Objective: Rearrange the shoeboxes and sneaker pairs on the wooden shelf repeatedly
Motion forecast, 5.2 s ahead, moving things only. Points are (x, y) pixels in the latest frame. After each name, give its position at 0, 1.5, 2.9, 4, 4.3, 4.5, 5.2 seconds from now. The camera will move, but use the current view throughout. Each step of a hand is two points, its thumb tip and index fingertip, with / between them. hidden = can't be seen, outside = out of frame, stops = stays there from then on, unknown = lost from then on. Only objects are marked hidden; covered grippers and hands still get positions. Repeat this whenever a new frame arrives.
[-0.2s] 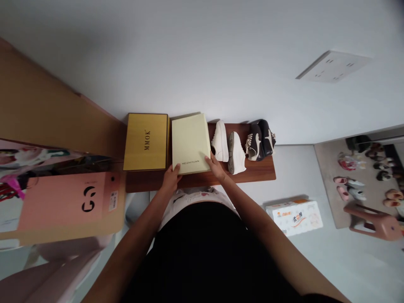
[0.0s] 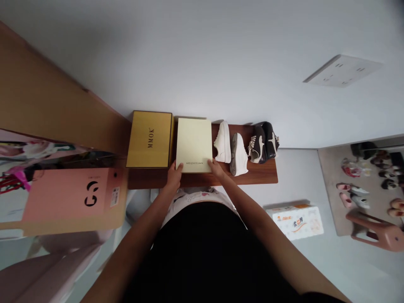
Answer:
white sneaker: (239, 155) (237, 154) (239, 141) stops
left hand: (182, 163)/(180, 160) (227, 164)/(215, 153) (231, 156)/(231, 156) (253, 164)/(254, 158) (256, 164)/(253, 163) (260, 159)/(257, 158) (262, 157)/(259, 156)
right hand: (207, 159)/(205, 158) (237, 177)/(240, 170) (239, 159)/(236, 159) (273, 155)/(276, 150) (266, 157)/(269, 156) stops

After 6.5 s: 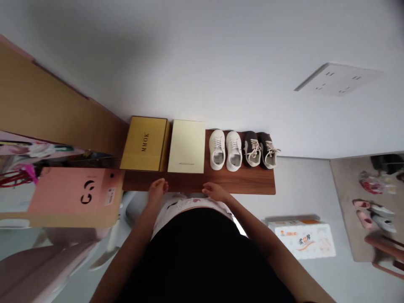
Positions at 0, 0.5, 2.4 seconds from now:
yellow MMOK shoebox: (146, 144) (130, 145) (154, 145)
left hand: (163, 178)/(163, 181) (122, 164)/(121, 165) (151, 179)/(157, 178)
right hand: (201, 192)/(201, 188) (195, 169)/(202, 169) (185, 180)/(184, 178)

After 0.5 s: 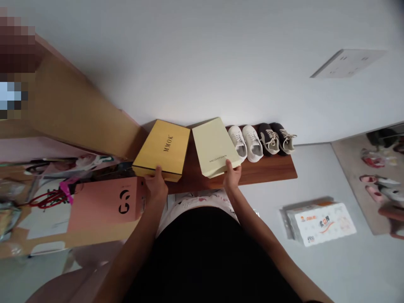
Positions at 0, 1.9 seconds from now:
yellow MMOK shoebox: (163, 149) (179, 147)
left hand: (159, 167)/(157, 169) (183, 179)/(186, 179)
right hand: (228, 161)/(232, 161) (214, 176)/(211, 175)

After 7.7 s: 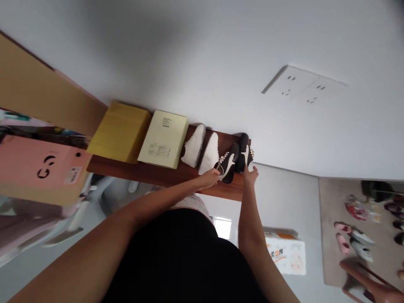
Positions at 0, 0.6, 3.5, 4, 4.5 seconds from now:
yellow MMOK shoebox: (120, 132) (120, 132) hidden (110, 131) (109, 129)
left hand: (215, 180)/(216, 179) (115, 164)/(122, 161) unknown
right hand: (247, 167)/(252, 165) (159, 168)/(160, 166) unknown

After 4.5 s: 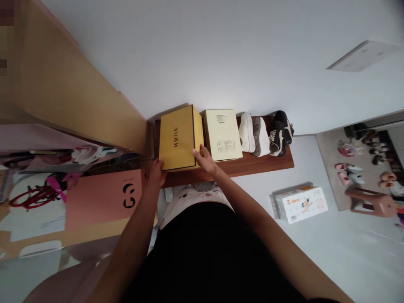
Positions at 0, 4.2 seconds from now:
left hand: (163, 160)/(162, 159) (213, 159)/(211, 157)
right hand: (192, 150)/(197, 145) (235, 150)/(233, 145)

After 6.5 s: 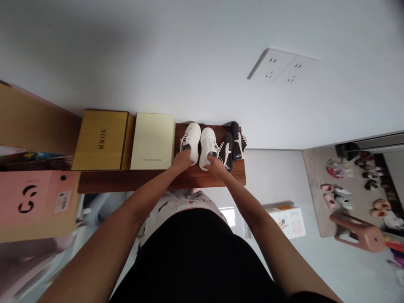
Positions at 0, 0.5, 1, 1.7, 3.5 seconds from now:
black sneaker with white stripe: (226, 151) (226, 151) (226, 151) (225, 152) (223, 141)
left hand: (192, 163)/(190, 156) (192, 159)/(192, 155) (191, 158)/(192, 156) (225, 174)/(222, 170) (198, 179)/(198, 182)
right hand: (204, 167)/(207, 165) (202, 161)/(202, 159) (199, 160)/(198, 159) (236, 159)/(239, 157) unknown

